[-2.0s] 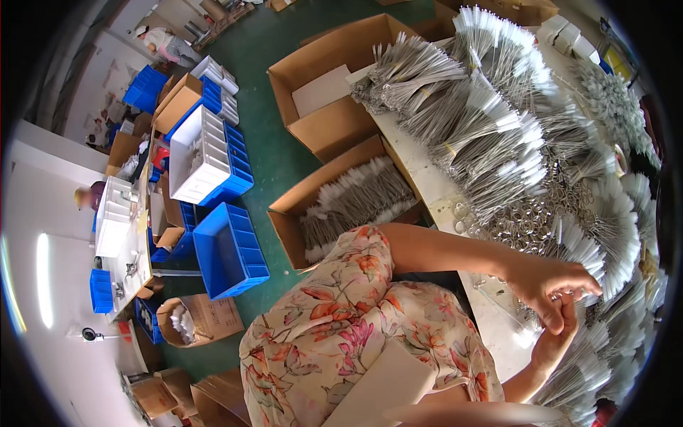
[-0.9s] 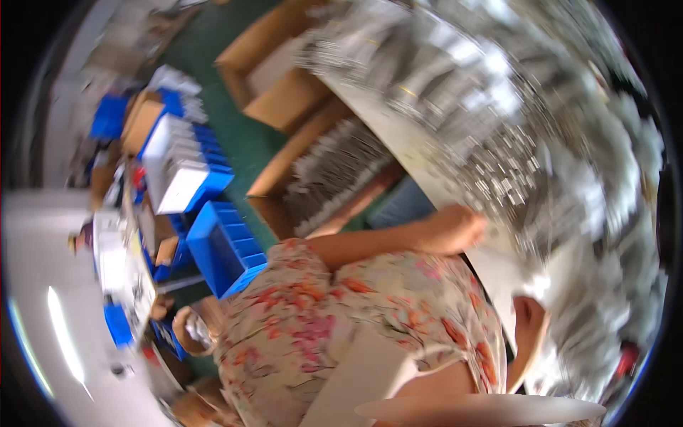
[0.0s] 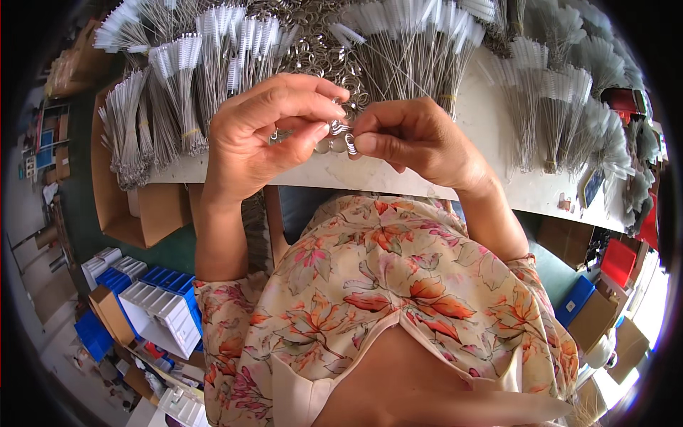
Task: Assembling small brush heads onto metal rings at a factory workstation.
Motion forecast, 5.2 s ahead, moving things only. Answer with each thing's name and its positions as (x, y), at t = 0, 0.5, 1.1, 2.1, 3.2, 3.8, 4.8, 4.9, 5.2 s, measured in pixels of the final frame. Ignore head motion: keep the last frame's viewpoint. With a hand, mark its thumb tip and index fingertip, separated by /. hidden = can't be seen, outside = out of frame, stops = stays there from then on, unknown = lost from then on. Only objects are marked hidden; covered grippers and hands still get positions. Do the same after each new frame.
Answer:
bunch of white wire brushes: (351, 145) (395, 99) (475, 105) (300, 65) (199, 255) hidden hidden hidden hidden
metal split ring: (337, 121) (378, 80) (445, 34) outside hidden hidden hidden hidden hidden
left hand: (321, 124)/(334, 108) (359, 91)/(362, 39) (433, 12)/outside outside (199, 203)/(205, 206) (275, 210)/(272, 210) outside outside outside
right hand: (361, 142)/(358, 149) (413, 75)/(392, 81) (486, 54)/(465, 47) (328, 12)/(317, 17) (297, 124)/(289, 116) (333, 122)/(328, 111) outside outside outside

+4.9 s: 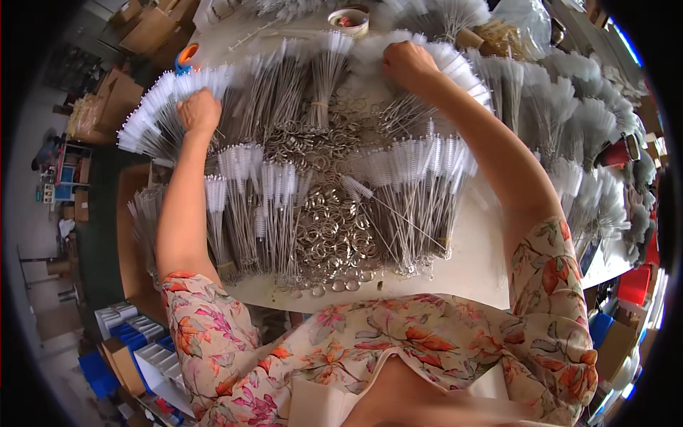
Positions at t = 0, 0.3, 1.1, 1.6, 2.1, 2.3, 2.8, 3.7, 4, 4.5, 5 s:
bunch of white wire brushes: hidden (368, 29) (492, 59) (526, 62) (556, 68) (560, 79) (384, 285) (407, 315) (440, 263) (466, 282) (459, 280)
single white wire brush: hidden (188, 39) (234, 37) (231, 180) (258, 198) (296, 164) hidden hidden hidden hidden hidden
left hand: (210, 100)/(206, 100) (201, 60)/(192, 60) (240, 71)/(249, 72) (231, 208)/(248, 198) (265, 223)/(281, 223) (331, 210)/(343, 198) (433, 247)/(434, 233) (394, 320)/(394, 314) (327, 198)/(326, 190) (323, 205)/(319, 202) (345, 275)/(352, 260)
right hand: (387, 64)/(386, 62) (377, 51)/(383, 50) (489, 84)/(490, 79) (554, 51)/(547, 57) (554, 81)/(560, 84) (578, 67)/(560, 73) (465, 217)/(438, 214) (406, 316)/(403, 319) (445, 272)/(448, 269) (382, 262)/(380, 254) (361, 297)/(357, 292)

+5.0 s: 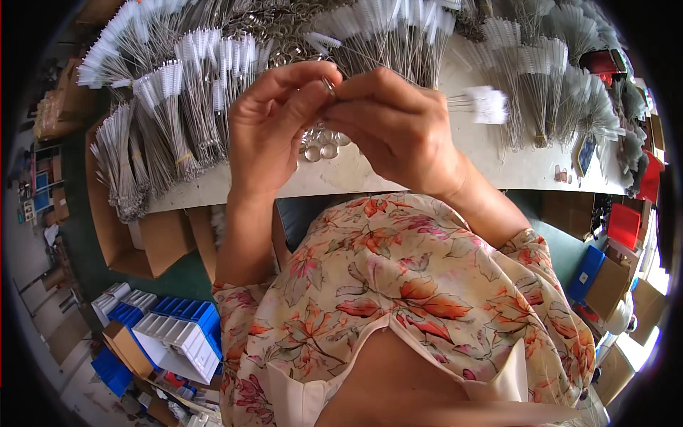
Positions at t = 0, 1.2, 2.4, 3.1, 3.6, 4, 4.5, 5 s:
bunch of white wire brushes: (467, 105) (337, 127) (396, 147) stops
metal split ring: (329, 86) (326, 112) hidden (309, 166) stops
thin white wire brushes: hidden hidden (199, 89) (138, 130) (117, 148) (104, 117) (202, 45) outside
bunch of white wire brushes: hidden hidden hidden (487, 49) (496, 61) (607, 94) (611, 109) outside
left hand: (318, 89)/(324, 67) (322, 124)/(321, 89) (203, 112)/(203, 116) (139, 148)/(139, 158) (130, 155)/(129, 159) (113, 141)/(114, 130) (197, 57)/(217, 51) (465, 40)/(484, 15)
right hand: (343, 126)/(336, 113) (345, 128)/(341, 126) (361, 48)/(364, 42) (497, 69)/(492, 65) (507, 73)/(508, 72) (611, 98)/(607, 94) (606, 111)/(606, 113) (462, 36)/(447, 19)

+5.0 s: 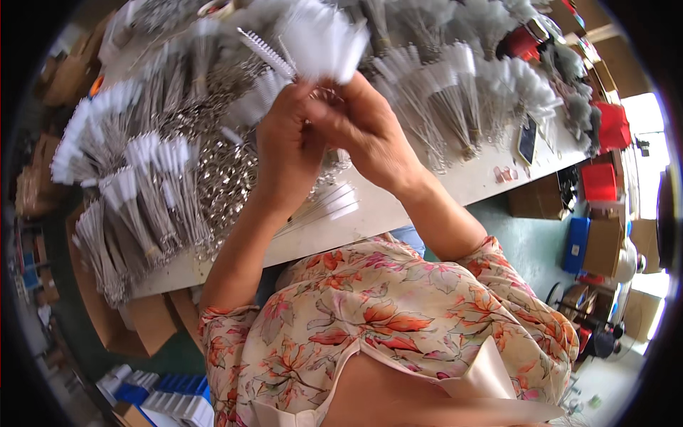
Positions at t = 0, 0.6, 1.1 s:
bunch of white wire brushes: (323, 59) (282, 175) (330, 244)
left hand: (326, 105)/(332, 74) (274, 193)/(184, 114) (302, 245)/(290, 232)
right hand: (312, 109)/(301, 95) (288, 171)/(285, 177) (303, 235)/(303, 244)

